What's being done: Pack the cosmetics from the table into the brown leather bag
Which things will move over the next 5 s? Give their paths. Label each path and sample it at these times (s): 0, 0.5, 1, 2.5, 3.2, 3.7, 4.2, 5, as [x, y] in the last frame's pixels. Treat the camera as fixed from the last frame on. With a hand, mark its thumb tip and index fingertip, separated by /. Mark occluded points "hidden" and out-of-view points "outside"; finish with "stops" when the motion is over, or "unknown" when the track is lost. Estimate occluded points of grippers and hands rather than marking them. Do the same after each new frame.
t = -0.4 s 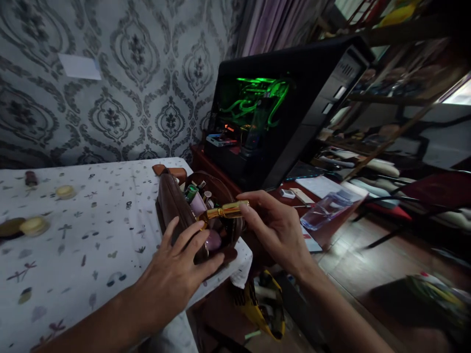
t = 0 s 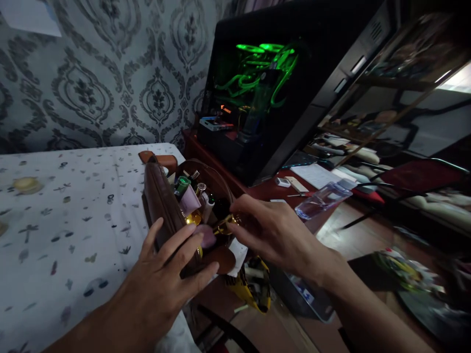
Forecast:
left hand: [192, 278]/[217, 263] [193, 275]/[215, 261] [192, 279]/[215, 261] [199, 268]/[214, 250] [210, 235]/[209, 233] [203, 237]/[203, 237] [202, 238]/[202, 244] [194, 247]/[199, 248]
right hand: [227, 223]/[231, 219] [221, 233]/[221, 235] [231, 233]/[227, 236] [230, 230]/[226, 234] [232, 239]/[229, 249] [239, 236]/[230, 242] [236, 236]/[229, 242] [220, 212]/[217, 214]

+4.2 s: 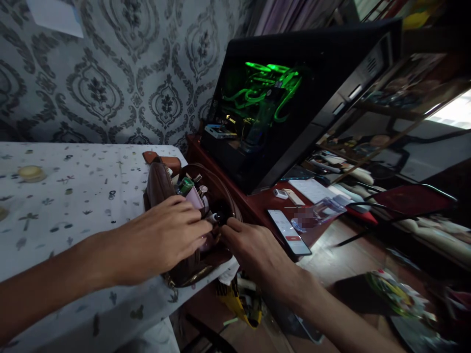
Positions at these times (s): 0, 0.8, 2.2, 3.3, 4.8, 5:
left hand: [204, 237]/[202, 243] [196, 246]/[200, 248] [186, 249]/[203, 239] [156, 256]/[195, 248] outside outside
right hand: [234, 240]/[227, 245] [220, 215]/[218, 217] [214, 209]/[216, 216] [217, 266]/[208, 259] [54, 290]/[45, 309] [12, 295]/outside

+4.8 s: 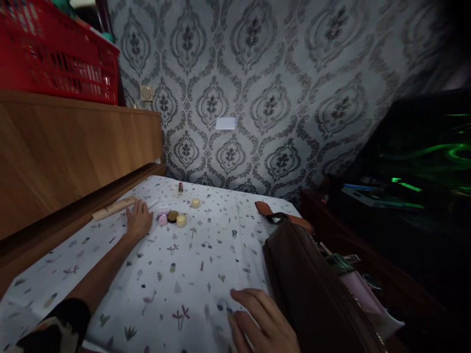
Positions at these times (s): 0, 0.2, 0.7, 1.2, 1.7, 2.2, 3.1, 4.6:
small pink lip gloss tube: [180, 187] [180, 187] [180, 187] [180, 187] [180, 187] [197, 187] hidden [221, 240]
left hand: [150, 211]/[148, 204] [148, 211]/[149, 207] [154, 209]/[153, 207] [183, 193]/[181, 188] [191, 193]/[190, 189] [199, 192]/[198, 189] [216, 204]/[214, 199] [219, 243]/[220, 239]
right hand: [231, 305]/[225, 316] [207, 288]/[202, 302] [189, 273]/[187, 286] [188, 273]/[189, 281] [179, 285]/[184, 288] [172, 281]/[175, 284] [181, 282]/[183, 283] [233, 241]/[231, 238]

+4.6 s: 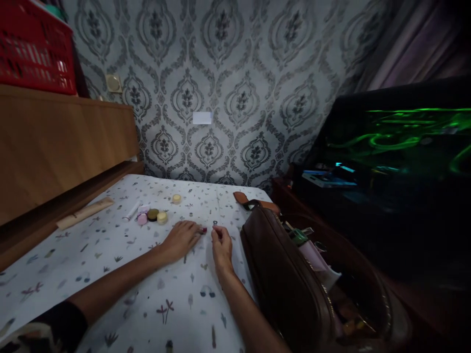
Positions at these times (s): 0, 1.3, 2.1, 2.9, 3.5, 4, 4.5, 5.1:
small pink lip gloss tube: [202, 230] [187, 241] [183, 239] [192, 237] [289, 269] hidden outside [456, 294]
left hand: [201, 234]/[202, 230] [194, 241]/[194, 240] [185, 226]/[190, 227] [194, 240]/[192, 233] [234, 254]/[231, 241] [322, 331]/[367, 324] [291, 313]/[347, 318] [286, 311]/[321, 313]
right hand: [214, 231]/[212, 228] [201, 236]/[198, 235] [187, 242]/[191, 237] [201, 230]/[202, 233] [242, 253]/[241, 244] [425, 304]/[414, 282] [364, 303]/[354, 286] [323, 275]/[319, 271]

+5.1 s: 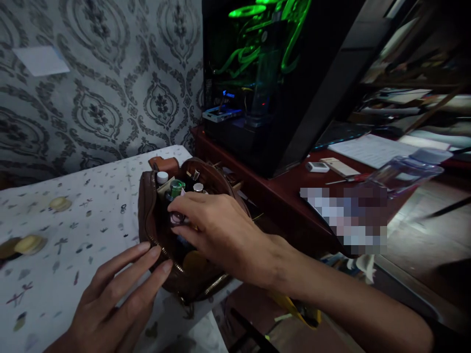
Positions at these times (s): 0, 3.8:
left hand: [146, 283]/[168, 268] [162, 298]/[179, 270]
right hand: [176, 224]/[173, 221] [192, 250]/[186, 261]

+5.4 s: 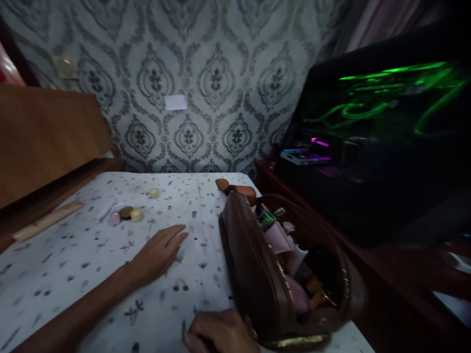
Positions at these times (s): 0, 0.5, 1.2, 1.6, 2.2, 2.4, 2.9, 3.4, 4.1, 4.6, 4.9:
white and pink cream tube: [115, 216] [115, 216] [112, 217] [119, 225] [133, 242] [140, 246] [146, 232] [151, 248] [162, 239] [160, 238] [159, 234]
left hand: [175, 245]/[187, 235] [104, 208]/[110, 203] [119, 221]/[118, 211] [96, 211]/[101, 205] [127, 211]/[132, 216] [137, 215]/[142, 221] [151, 234]/[155, 242] [158, 246]/[164, 250] [158, 249]/[154, 258] [153, 234]/[149, 254] [152, 235]/[146, 247]
right hand: [184, 337]/outside [145, 235]/[149, 251] [145, 239]/[150, 252] [145, 241]/[149, 254] [141, 242]/[148, 243] [137, 248]/[147, 256] [143, 243]/[150, 252] [158, 229]/[162, 232] [171, 221]/[176, 228] stops

